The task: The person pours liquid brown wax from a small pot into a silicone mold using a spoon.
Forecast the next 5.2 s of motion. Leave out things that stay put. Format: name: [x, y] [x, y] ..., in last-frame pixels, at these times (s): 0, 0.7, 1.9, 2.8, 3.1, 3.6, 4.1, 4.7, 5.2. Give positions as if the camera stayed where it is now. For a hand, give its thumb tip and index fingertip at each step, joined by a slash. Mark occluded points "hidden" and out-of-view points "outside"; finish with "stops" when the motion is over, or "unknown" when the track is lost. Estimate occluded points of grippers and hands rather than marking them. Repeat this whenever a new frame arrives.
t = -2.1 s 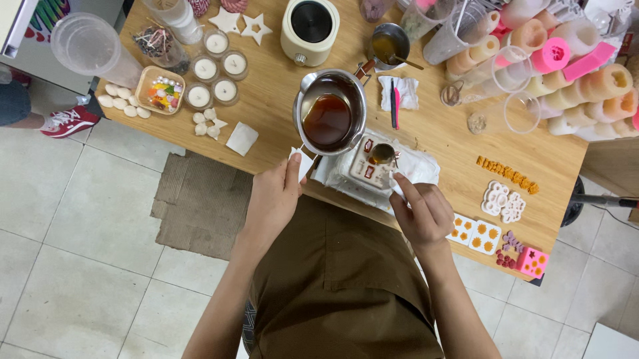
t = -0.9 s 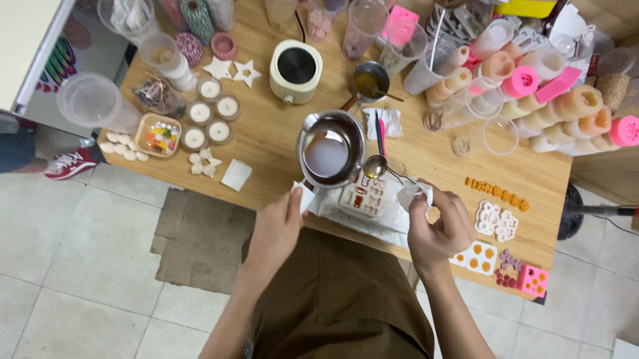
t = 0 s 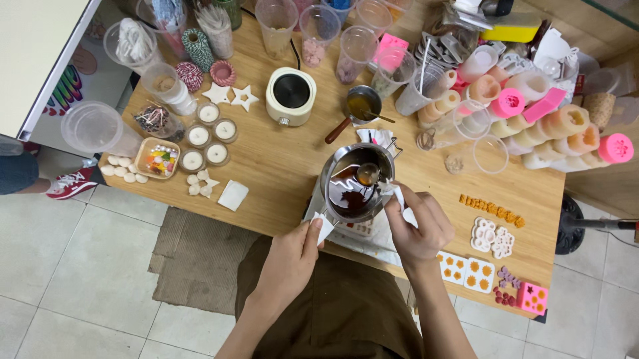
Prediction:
steel melting pot: [356, 182] [358, 180] [349, 182] [317, 166] [315, 166] [315, 165] [315, 165] [318, 165] [347, 175]
small metal spoon: [368, 174] [369, 176] [366, 183] [364, 200] [363, 201] [362, 201] [362, 203] [364, 202] [370, 176]
small white tissue: [398, 199] [399, 195] [404, 197] [388, 223] [383, 227] [373, 228] [369, 233] [379, 234] [401, 204]
folded white paper towel: [321, 226] [323, 224] [318, 224] [292, 210] [290, 211] [291, 211] [292, 210] [294, 211] [318, 219]
left hand: [319, 221]/[319, 241] [320, 220]/[320, 245] [312, 220]/[316, 242] [287, 204]/[292, 229] [287, 207]/[292, 232] [286, 205]/[292, 230] [288, 206]/[293, 232] [289, 206]/[293, 230] [313, 213]/[314, 231]
right hand: [398, 192]/[401, 184] [400, 189]/[404, 180] [411, 195]/[415, 188] [390, 218]/[390, 210] [381, 222]/[382, 216] [377, 229]/[375, 220] [367, 238]/[367, 227] [372, 235]/[380, 230] [407, 201]/[411, 199]

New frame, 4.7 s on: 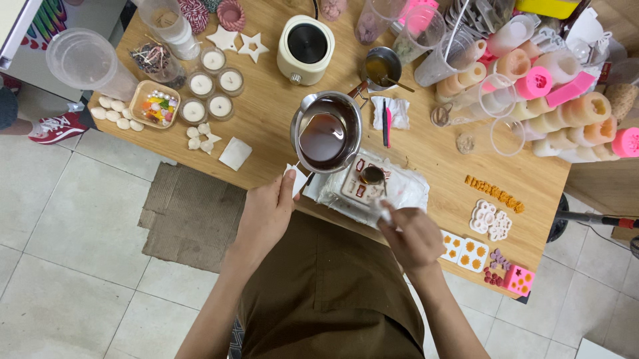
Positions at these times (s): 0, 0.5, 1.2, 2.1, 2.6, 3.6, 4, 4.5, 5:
steel melting pot: [326, 132] [357, 144] [371, 152] [328, 131] [326, 131] [327, 130] [329, 130] [340, 134] [385, 159]
small metal spoon: [372, 176] [384, 147] [383, 147] [373, 171] [369, 173] [369, 174] [372, 175] [395, 157] [400, 151]
small white tissue: [385, 209] [414, 180] [412, 176] [404, 197] [386, 206] [371, 209] [373, 212] [433, 196] [419, 185]
folded white paper towel: [297, 178] [323, 189] [332, 194] [296, 180] [295, 179] [296, 177] [298, 176] [306, 182] [343, 199]
left hand: [292, 173]/[294, 199] [318, 182]/[317, 202] [330, 191]/[327, 208] [293, 172]/[293, 198] [291, 173]/[292, 200] [292, 172]/[294, 201] [294, 172]/[296, 200] [303, 176]/[304, 198] [342, 195]/[337, 212]
right hand: [377, 211]/[387, 206] [420, 178]/[425, 176] [413, 174]/[419, 172] [407, 193]/[412, 197] [384, 200]/[391, 205] [368, 214]/[372, 204] [368, 218]/[374, 209] [440, 196]/[446, 201] [421, 182]/[429, 190]

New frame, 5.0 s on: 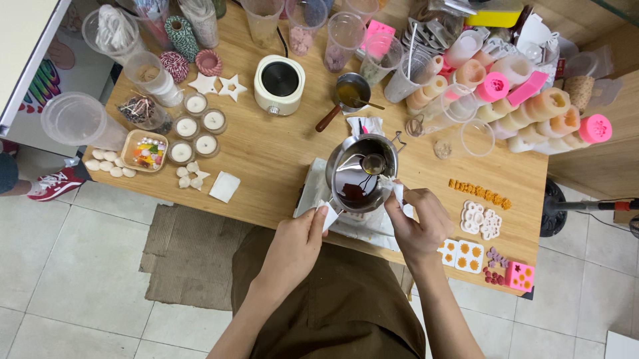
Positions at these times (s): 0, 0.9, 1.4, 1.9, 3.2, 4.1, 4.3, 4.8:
steel melting pot: [361, 173] [362, 174] [359, 172] [358, 171] [350, 168] [310, 154] stops
small metal spoon: [373, 164] [369, 172] [369, 172] [366, 174] [363, 175] [369, 185] stops
small white tissue: [395, 192] [403, 185] [399, 188] [401, 187] [408, 184] [395, 206] [394, 205] [389, 209]
folded white paper towel: [327, 214] [327, 216] [325, 215] [325, 214] [318, 210] [285, 202] stops
left hand: [325, 211]/[324, 228] [325, 211]/[323, 229] [323, 211]/[321, 234] [322, 209]/[321, 230] [314, 205]/[315, 225] [281, 194]/[286, 220] stops
right hand: [397, 189]/[405, 196] [404, 185]/[409, 190] [403, 186]/[406, 191] [403, 186]/[407, 189] [412, 183]/[414, 188] [398, 202]/[403, 209] [396, 202]/[402, 210] [393, 208]/[398, 214]

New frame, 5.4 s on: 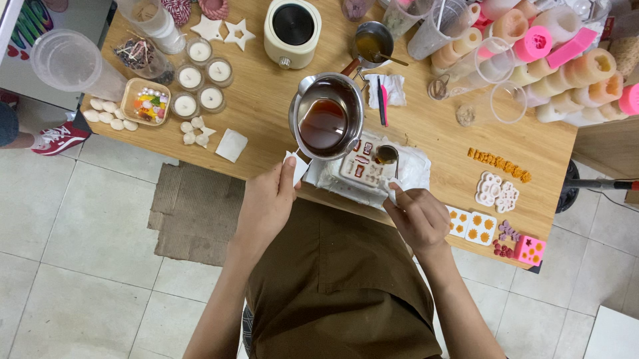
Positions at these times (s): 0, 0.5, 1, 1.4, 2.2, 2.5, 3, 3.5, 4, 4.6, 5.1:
steel melting pot: [326, 115] [328, 114] [328, 114] [333, 117] [384, 139] [382, 136] [348, 122] [323, 111] [327, 112] stops
small metal spoon: [386, 155] [387, 154] [385, 155] [397, 147] [391, 133] [391, 136] [389, 149] [383, 152] [382, 152] [383, 153] [390, 150]
small white tissue: [392, 188] [386, 189] [383, 191] [427, 182] [426, 154] [440, 152] [442, 162] [414, 174] [406, 172] [409, 174] [429, 170]
folded white paper towel: [297, 167] [297, 165] [298, 166] [302, 168] [343, 183] [339, 179] [313, 169] [293, 162] [296, 164] stops
left hand: [292, 160]/[296, 191] [293, 157]/[297, 186] [293, 158]/[299, 189] [298, 160]/[301, 190] [343, 176]/[339, 192] [339, 175]/[334, 194] [310, 164]/[312, 189] [288, 154]/[292, 184] [293, 156]/[299, 187] stops
right hand: [388, 189]/[398, 191] [383, 197]/[387, 188] [381, 199]/[383, 190] [424, 178]/[435, 185] [421, 158]/[430, 164] [434, 153]/[440, 159] [440, 163]/[443, 169] [413, 171]/[418, 178] [406, 174]/[412, 180] [409, 174]/[415, 180] [429, 170]/[433, 175]

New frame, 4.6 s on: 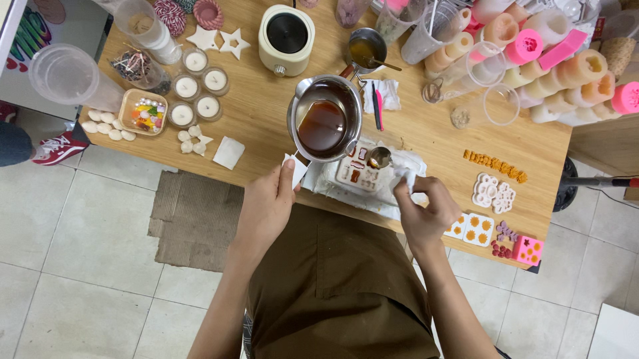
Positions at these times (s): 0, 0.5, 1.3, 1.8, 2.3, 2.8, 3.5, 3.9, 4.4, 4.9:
steel melting pot: [324, 118] [325, 119] [326, 118] [332, 122] [312, 110] [277, 36] [265, 33] [274, 31] stops
small metal spoon: [379, 158] [386, 155] [382, 158] [354, 137] [317, 122] [290, 35] [276, 30] stops
small white tissue: [404, 179] [424, 175] [406, 180] [431, 147] [375, 151] [466, 166] [413, 129] [411, 136] stops
folded white paper towel: [296, 170] [296, 171] [297, 171] [301, 173] [283, 162] [257, 82] [243, 89] [263, 82] stops
thin pink tool: [379, 105] [379, 105] [379, 105] [379, 105] [379, 105] [379, 105] [379, 105] [379, 114] [409, 100] [421, 157]
left hand: [291, 161]/[296, 192] [292, 163]/[297, 193] [292, 161]/[297, 191] [295, 165]/[299, 194] [275, 150]/[287, 181] [249, 67]/[262, 96] [242, 66]/[230, 79] [235, 73]/[221, 68] [266, 152]/[262, 150] [361, 212]/[326, 160]
right hand: [406, 177]/[412, 183] [425, 173]/[429, 178] [409, 182]/[415, 188] [425, 146]/[427, 151] [353, 156]/[372, 133] [448, 175]/[463, 168] [401, 138]/[409, 121] [359, 131]/[367, 131] [403, 122]/[401, 122] [410, 171]/[405, 169]

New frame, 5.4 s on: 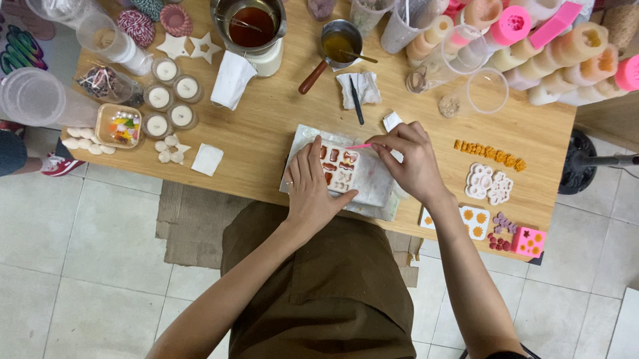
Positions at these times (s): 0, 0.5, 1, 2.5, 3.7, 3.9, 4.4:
thin pink tool: [359, 147] [376, 146] [383, 158] [370, 162] [372, 170] [375, 173] [380, 130]
left hand: [356, 194]/[316, 138] [351, 196]/[323, 136] [340, 199]/[336, 122] [333, 200]/[353, 119] [332, 198]/[351, 118] [332, 199]/[350, 119] [338, 199]/[326, 119]
right hand: [376, 148]/[372, 140] [381, 150]/[375, 138] [380, 163]/[379, 153] [374, 168]/[374, 157] [375, 175]/[376, 165] [379, 179]/[380, 168] [381, 140]/[380, 132]

